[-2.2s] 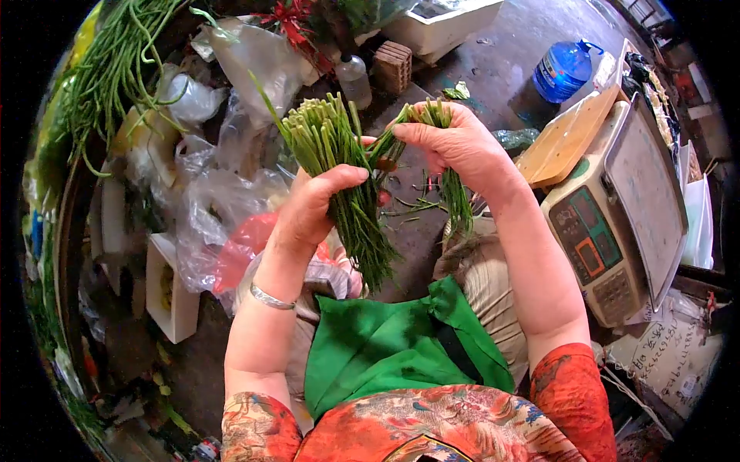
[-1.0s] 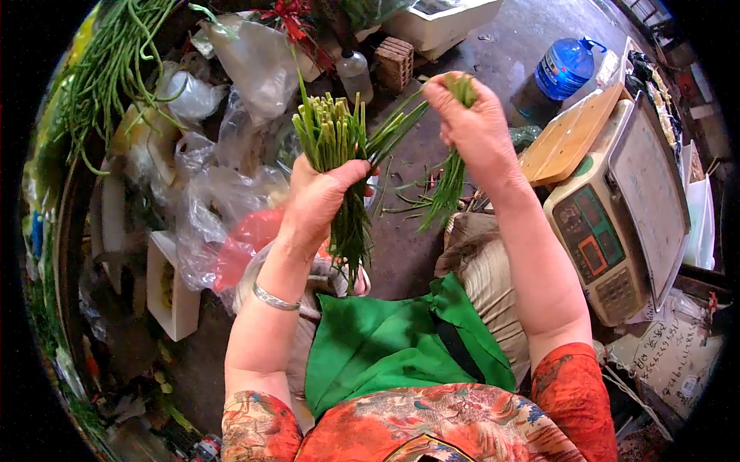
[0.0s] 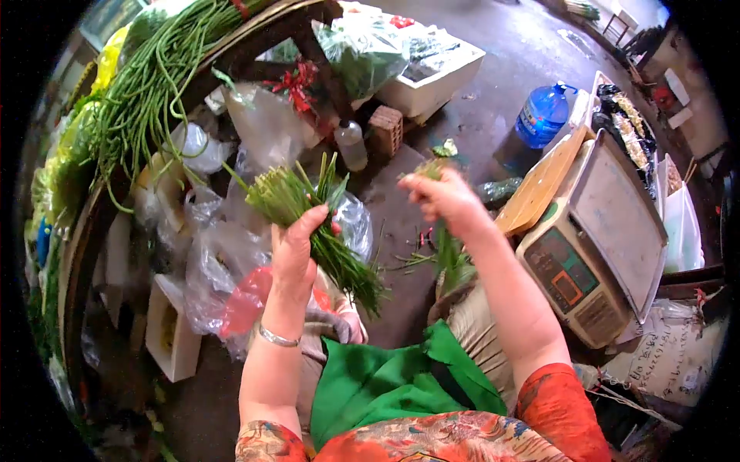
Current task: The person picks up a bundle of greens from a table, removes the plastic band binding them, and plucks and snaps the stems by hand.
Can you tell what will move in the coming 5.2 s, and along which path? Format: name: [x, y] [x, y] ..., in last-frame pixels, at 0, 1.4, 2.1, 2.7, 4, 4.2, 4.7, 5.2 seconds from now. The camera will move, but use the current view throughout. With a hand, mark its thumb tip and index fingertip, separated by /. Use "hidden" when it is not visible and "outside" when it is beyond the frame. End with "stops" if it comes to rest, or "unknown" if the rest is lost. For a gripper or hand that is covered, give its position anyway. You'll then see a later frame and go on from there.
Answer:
thick bunch of green chives: [310, 231] [351, 241] [353, 237] [336, 230] [348, 237] [349, 239] [358, 242] [350, 242]
thin bunch of green chives: [443, 222] [417, 229] [419, 215] [433, 203] [419, 214] [418, 207] [424, 207] [435, 211]
left hand: [319, 206]/[322, 205] [361, 215]/[362, 198] [366, 214]/[365, 201] [356, 210]/[357, 205] [366, 223]/[364, 211] [370, 224]/[368, 213] [383, 232]/[379, 218] [369, 227]/[372, 218]
right hand: [408, 180]/[406, 186] [389, 178]/[388, 187] [400, 166]/[395, 173] [422, 152]/[419, 159] [396, 174]/[398, 179] [402, 165]/[397, 177] [410, 165]/[410, 168] [419, 162]/[415, 164]

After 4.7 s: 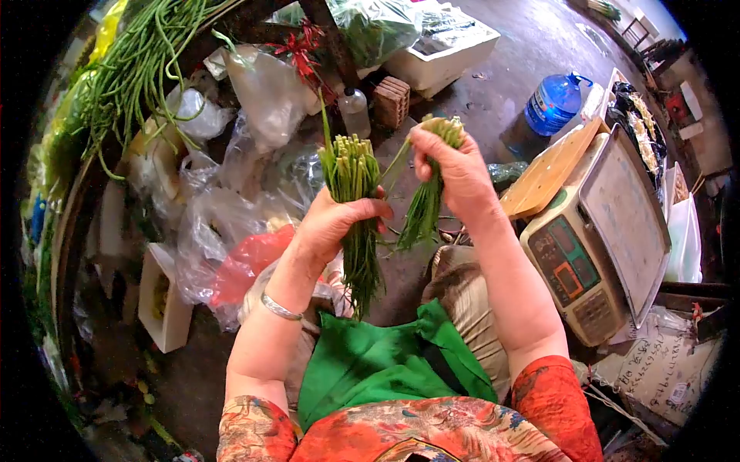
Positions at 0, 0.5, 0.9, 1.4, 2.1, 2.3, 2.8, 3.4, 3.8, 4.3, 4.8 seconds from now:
thick bunch of green chives: [356, 213] [347, 213] [359, 213] [346, 207] [344, 207] [334, 203] [339, 205] [303, 196] [321, 196] [362, 191] [369, 193]
thin bunch of green chives: [430, 180] [442, 185] [431, 199] [452, 178] [441, 182] [442, 177] [427, 180] [433, 169] [433, 162] [427, 168] [429, 170]
left hand: [383, 204]/[379, 189] [369, 197]/[372, 187] [384, 207]/[385, 189] [361, 192]/[361, 173] [367, 193]/[363, 172] [357, 191]/[352, 174] [361, 197]/[358, 178] [326, 181]/[322, 174] [349, 190]/[344, 181] [394, 199]/[389, 187] [394, 200]/[388, 176]
right hand: [417, 133]/[417, 136] [427, 131]/[423, 133] [390, 159]/[390, 163] [415, 151]/[426, 152] [422, 131]/[423, 136] [430, 125]/[429, 128] [435, 119]/[426, 124] [475, 106]/[465, 107] [474, 104]/[461, 108] [455, 111]/[442, 114] [451, 114]/[442, 117]

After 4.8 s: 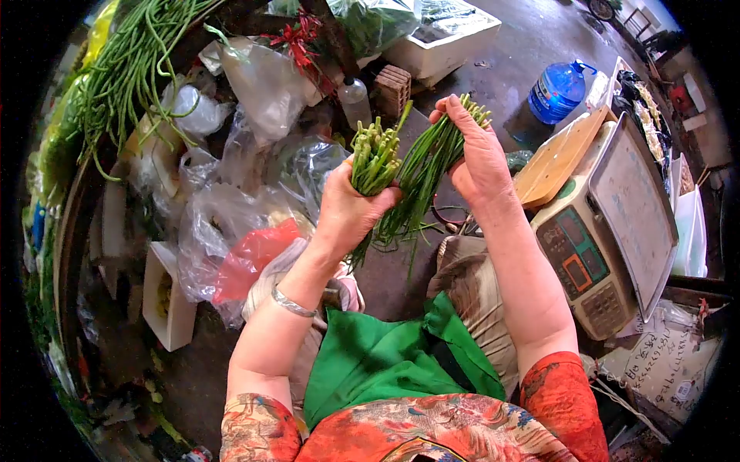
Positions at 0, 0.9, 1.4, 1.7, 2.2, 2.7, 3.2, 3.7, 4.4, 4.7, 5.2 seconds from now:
thick bunch of green chives: [371, 185] [356, 189] [343, 180] [340, 184] [363, 200] [355, 192] [344, 187] [332, 185] [353, 193] [356, 195] [347, 193]
thin bunch of green chives: [434, 159] [451, 163] [454, 164] [460, 158] [436, 199] [443, 188] [439, 187] [452, 183] [438, 182] [428, 197] [435, 182]
left hand: [397, 191]/[391, 166] [387, 188]/[383, 175] [368, 176]/[363, 164] [369, 177]/[361, 166] [389, 203]/[397, 169] [378, 184]/[378, 162] [369, 174]/[361, 158] [358, 172]/[353, 159] [380, 190]/[382, 177] [388, 195]/[387, 180] [373, 186]/[370, 175]
right hand: [455, 100]/[447, 103] [448, 103]/[446, 114] [445, 105]/[443, 115] [454, 101]/[453, 110] [395, 153]/[386, 145] [400, 146]/[398, 149] [404, 138]/[401, 139] [422, 131]/[417, 133] [402, 140]/[406, 146] [388, 166]/[385, 162] [405, 140]/[405, 141]

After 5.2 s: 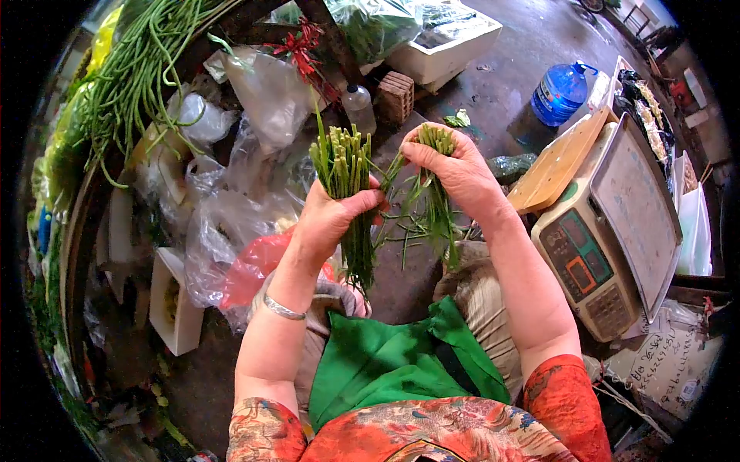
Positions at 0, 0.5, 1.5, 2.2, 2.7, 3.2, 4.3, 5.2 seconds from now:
thin bunch of green chives: [437, 188] [437, 193] [441, 199] [454, 195] [434, 199] [439, 199] [450, 184] [455, 195]
left hand: [376, 193]/[373, 183] [378, 207]/[388, 186] [375, 190]/[372, 176] [370, 187]/[362, 175] [379, 186]/[374, 178] [380, 189]/[378, 183] [373, 175]/[373, 167] [372, 179]/[367, 166]
right hand: [406, 148]/[407, 149] [414, 146]/[405, 146] [396, 166]/[394, 161] [401, 162]/[404, 160] [400, 146]/[392, 150] [443, 120]/[442, 137] [427, 126]/[428, 128] [410, 164]/[409, 159]

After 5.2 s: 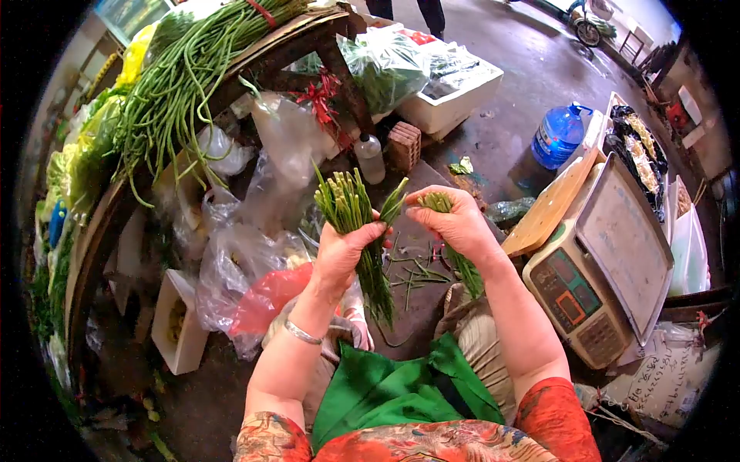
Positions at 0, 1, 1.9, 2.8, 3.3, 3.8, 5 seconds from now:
thick bunch of green chives: [360, 236] [368, 231] [374, 241] [371, 252] [378, 251] [377, 250] [367, 245]
thin bunch of green chives: [452, 240] [436, 239] [451, 227] [444, 230] [441, 243] [444, 240] [452, 240]
left hand: [382, 225]/[378, 214] [392, 221]/[388, 213] [391, 239]/[391, 233] [395, 249]/[399, 233] [400, 249]/[406, 232] [398, 245]/[401, 229] [386, 230]/[392, 224]
right hand: [415, 214]/[414, 209] [405, 211]/[402, 210] [412, 236]/[410, 221] [422, 196]/[425, 192] [416, 198]/[414, 196] [416, 198]/[415, 198] [425, 192]/[427, 193]

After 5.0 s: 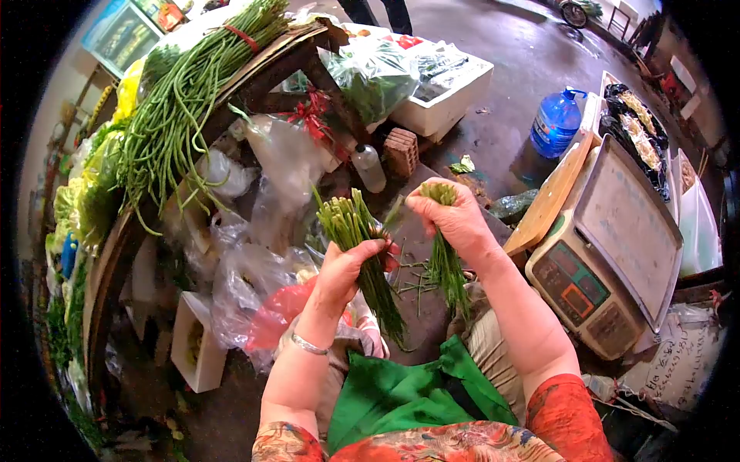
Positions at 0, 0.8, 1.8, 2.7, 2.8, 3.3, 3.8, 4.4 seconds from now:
thick bunch of green chives: [363, 256] [364, 256] [340, 251] [370, 257] [372, 257] [385, 261] [365, 250] [353, 250]
thin bunch of green chives: [444, 245] [440, 239] [453, 235] [429, 242] [438, 243] [446, 251] [440, 243] [451, 224]
left hand: [379, 240]/[385, 234] [382, 245]/[382, 237] [352, 231]/[351, 226] [383, 235]/[385, 232] [386, 237]/[388, 235] [407, 248]/[409, 237] [382, 231]/[383, 223] [371, 231]/[366, 223]
right hand: [412, 199]/[415, 200] [400, 219]/[399, 209] [426, 218]/[428, 212] [425, 179]/[420, 188] [423, 186]/[423, 197] [405, 209]/[408, 210] [410, 197]/[405, 193] [448, 172]/[441, 166]

